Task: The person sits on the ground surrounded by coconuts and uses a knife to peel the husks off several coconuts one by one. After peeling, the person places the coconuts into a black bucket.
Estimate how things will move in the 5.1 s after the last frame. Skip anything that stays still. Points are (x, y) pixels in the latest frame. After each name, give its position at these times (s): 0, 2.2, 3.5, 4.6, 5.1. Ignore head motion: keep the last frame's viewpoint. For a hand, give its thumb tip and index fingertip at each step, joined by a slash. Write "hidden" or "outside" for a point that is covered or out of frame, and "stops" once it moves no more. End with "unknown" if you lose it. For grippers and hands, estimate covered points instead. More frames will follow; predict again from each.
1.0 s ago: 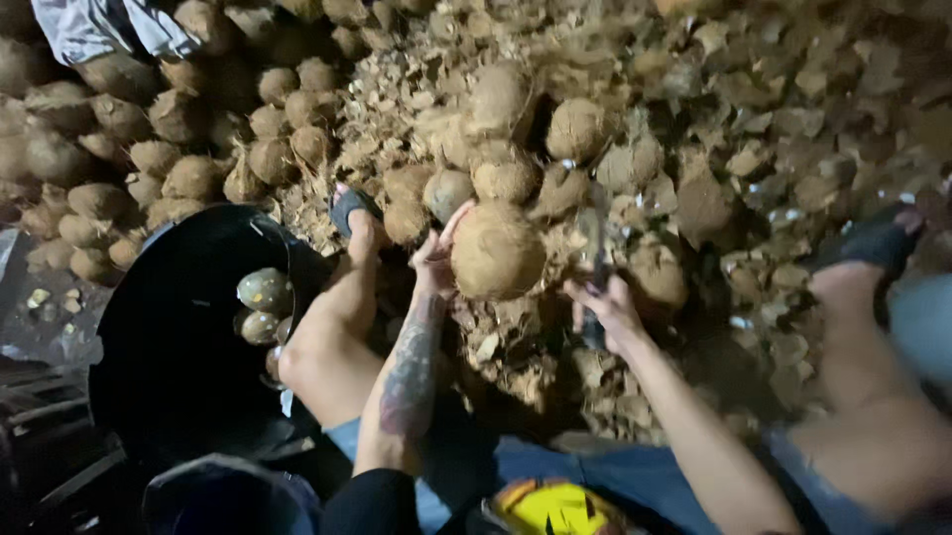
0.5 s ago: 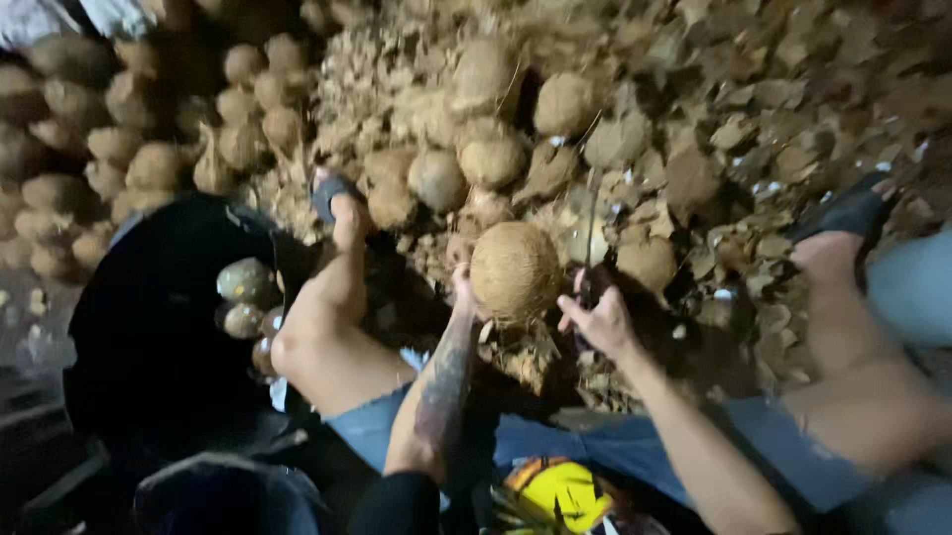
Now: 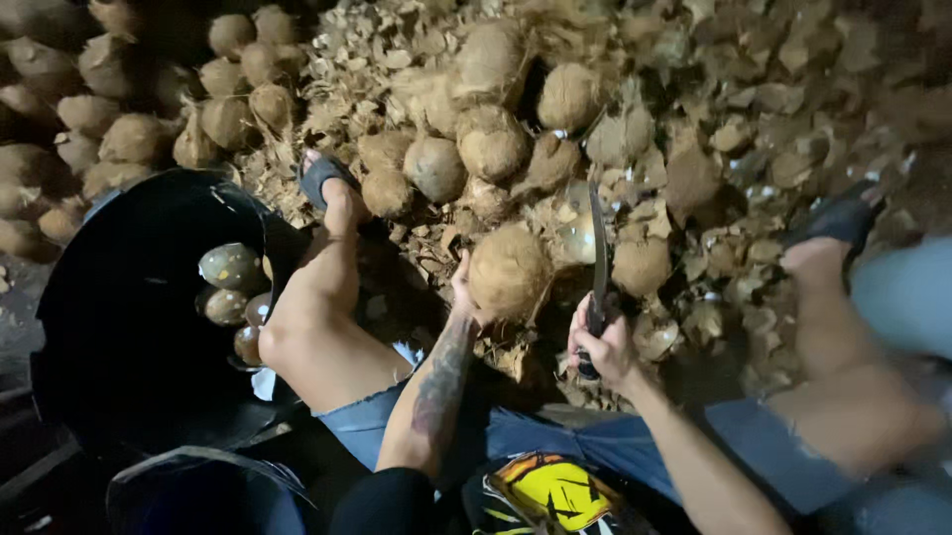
large curved knife: (598, 276) (566, 349) (569, 331) (614, 360) (557, 350)
right hand: (575, 339)/(581, 334) (552, 382)/(574, 403) (552, 409)/(570, 435) (600, 391)/(592, 391) (564, 407)/(578, 421)

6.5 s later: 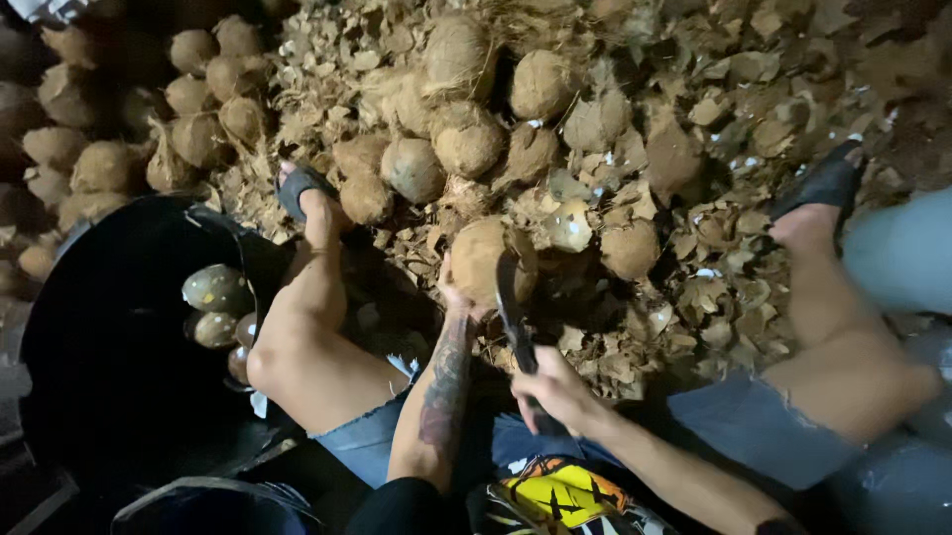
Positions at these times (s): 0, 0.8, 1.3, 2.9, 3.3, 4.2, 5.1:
large curved knife: (518, 334) (578, 320) (601, 283) (576, 302) (723, 422) (551, 307) (562, 313)
left hand: (448, 254)/(479, 240) (460, 251)/(493, 247) (442, 249)/(473, 240) (442, 260)/(473, 250) (440, 261)/(470, 248) (425, 252)/(465, 228) (440, 254)/(474, 241)
right hand: (510, 394)/(523, 412) (561, 405)/(571, 406) (588, 355)/(599, 381) (563, 356)/(569, 359) (577, 354)/(586, 359) (558, 367)/(565, 383) (577, 381)/(586, 396)

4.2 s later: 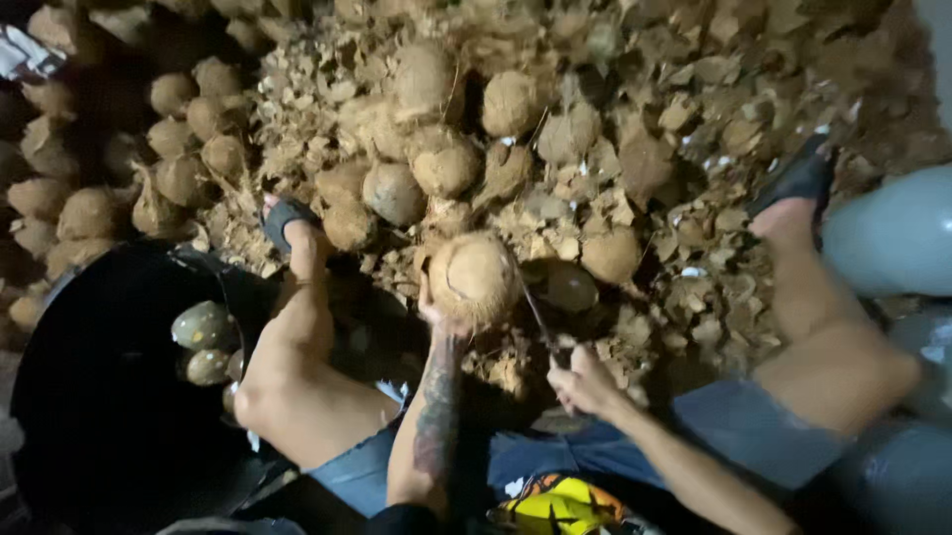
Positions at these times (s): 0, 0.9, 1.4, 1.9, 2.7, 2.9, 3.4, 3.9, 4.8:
large curved knife: (540, 320) (552, 324) (586, 345) (549, 318) (585, 299) (707, 427) (568, 296) (555, 347) (550, 320)
left hand: (412, 274)/(451, 247) (428, 274)/(462, 259) (425, 270)/(459, 256) (431, 276)/(451, 265) (416, 274)/(450, 261) (426, 277)/(456, 263) (418, 279)/(456, 263) (439, 277)/(463, 267) (418, 254)/(445, 242)
right hand: (552, 378)/(559, 394) (572, 391)/(582, 406) (584, 370)/(589, 362) (563, 367)/(581, 385) (591, 362)/(593, 375) (586, 380)/(589, 377) (560, 368)/(576, 388) (552, 383)/(559, 399) (559, 377)/(568, 391)

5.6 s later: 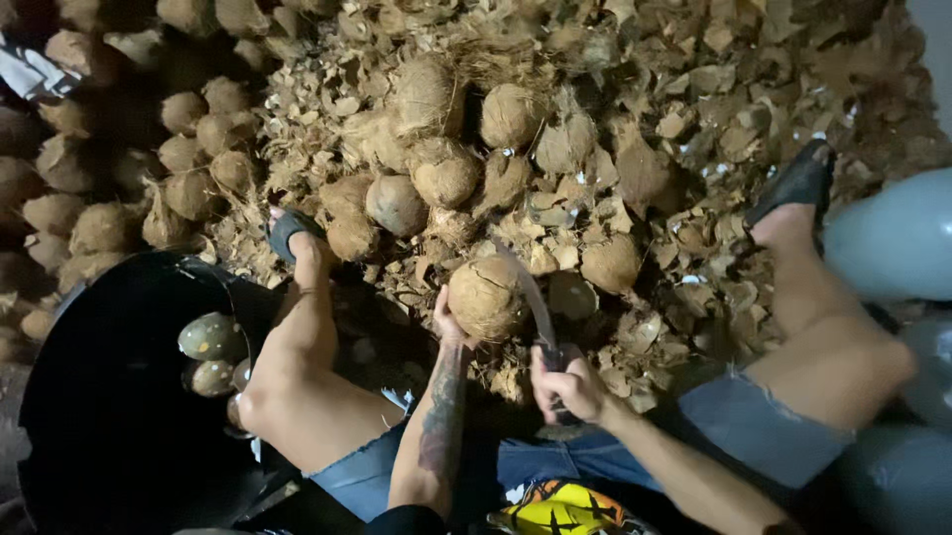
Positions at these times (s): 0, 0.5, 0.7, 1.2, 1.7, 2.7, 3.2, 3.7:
brown coconut: (486, 297) (476, 300) (478, 294) (465, 281) (462, 282) (461, 290) (456, 259) (483, 285)
large curved knife: (538, 320) (569, 336) (638, 288) (592, 307) (550, 313) (658, 431) (555, 308) (532, 319)
left hand: (445, 280)/(471, 274) (430, 292)/(454, 299) (427, 282)/(463, 273) (415, 274)/(449, 257) (424, 260)/(446, 254) (416, 286)/(441, 269) (403, 268)/(433, 246) (441, 280)/(465, 271)
right hand: (539, 396)/(548, 414) (572, 377)/(579, 390) (581, 379)/(591, 383) (581, 377)/(591, 389) (572, 383)/(584, 392) (572, 391)/(577, 395) (548, 366)/(554, 390) (548, 372)/(560, 381)

